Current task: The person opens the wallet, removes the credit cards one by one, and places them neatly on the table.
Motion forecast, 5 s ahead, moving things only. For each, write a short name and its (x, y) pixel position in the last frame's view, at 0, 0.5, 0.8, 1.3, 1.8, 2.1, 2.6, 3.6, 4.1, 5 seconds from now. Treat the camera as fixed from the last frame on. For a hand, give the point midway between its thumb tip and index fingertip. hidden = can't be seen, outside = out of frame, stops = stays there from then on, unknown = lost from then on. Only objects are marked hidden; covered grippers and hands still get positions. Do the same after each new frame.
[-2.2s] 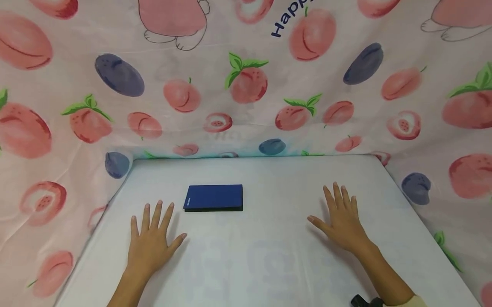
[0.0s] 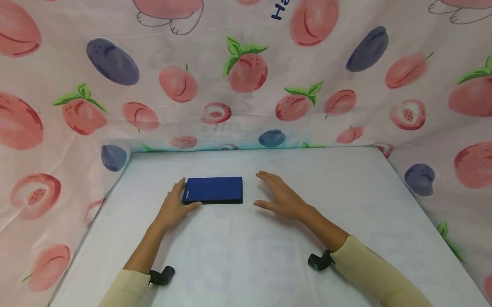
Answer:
blue folding wallet: (213, 190) (213, 190) (214, 190) (217, 190) (222, 189) (226, 189) (226, 188) (225, 184) (226, 182) (226, 180)
left hand: (194, 190) (195, 190) (196, 189) (200, 190) (205, 189) stops
right hand: (256, 189) (244, 191) (241, 189) (242, 188) (246, 188) (250, 188) (251, 183) (252, 170) stops

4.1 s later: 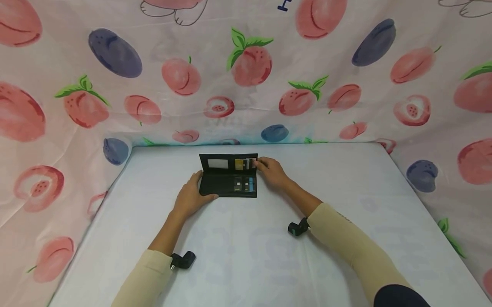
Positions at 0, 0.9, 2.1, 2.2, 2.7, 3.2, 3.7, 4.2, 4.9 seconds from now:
left hand: (210, 183) (211, 183) (220, 173) (220, 172) (219, 170) (219, 172) stops
right hand: (255, 163) (257, 163) (242, 178) (241, 180) stops

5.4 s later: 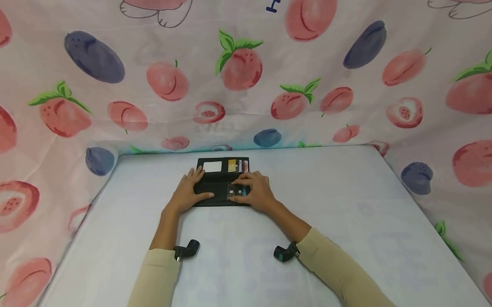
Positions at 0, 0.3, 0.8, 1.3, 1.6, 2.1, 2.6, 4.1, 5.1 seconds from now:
black VIP card: (232, 191) (232, 190) (232, 191) (232, 191) (232, 191) (235, 190) (236, 189) (239, 190) (243, 186)
right hand: (233, 190) (234, 190) (236, 190) (236, 190) (235, 191) (237, 189) (239, 189) (246, 189) (250, 184)

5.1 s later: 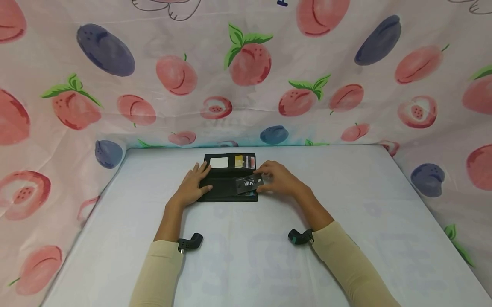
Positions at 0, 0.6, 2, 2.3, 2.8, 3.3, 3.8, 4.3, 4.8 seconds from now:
black VIP card: (249, 183) (254, 171) (267, 163) stops
right hand: (256, 181) (262, 171) (274, 163) stops

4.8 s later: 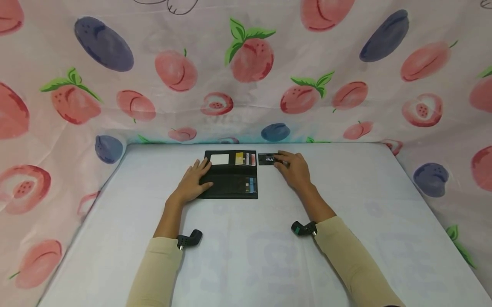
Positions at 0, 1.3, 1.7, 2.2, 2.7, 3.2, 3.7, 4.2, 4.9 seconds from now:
right hand: (275, 159) (260, 169) (255, 173) (246, 179) (243, 184) (243, 185) (244, 184) (245, 184) (249, 184)

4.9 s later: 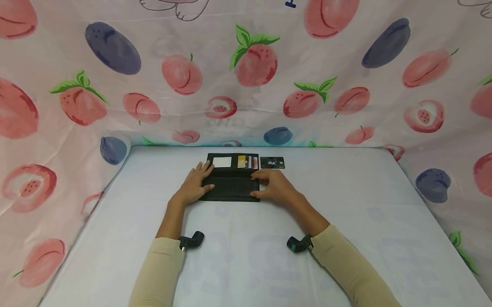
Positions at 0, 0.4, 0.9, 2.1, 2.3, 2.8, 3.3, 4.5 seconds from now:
plain black chip card: (248, 186) (248, 186) (247, 186) (247, 187) (248, 187) (249, 187) (252, 186) (264, 176)
right hand: (251, 187) (252, 187) (250, 187) (252, 187) (254, 187) (255, 186) (259, 185) (271, 174)

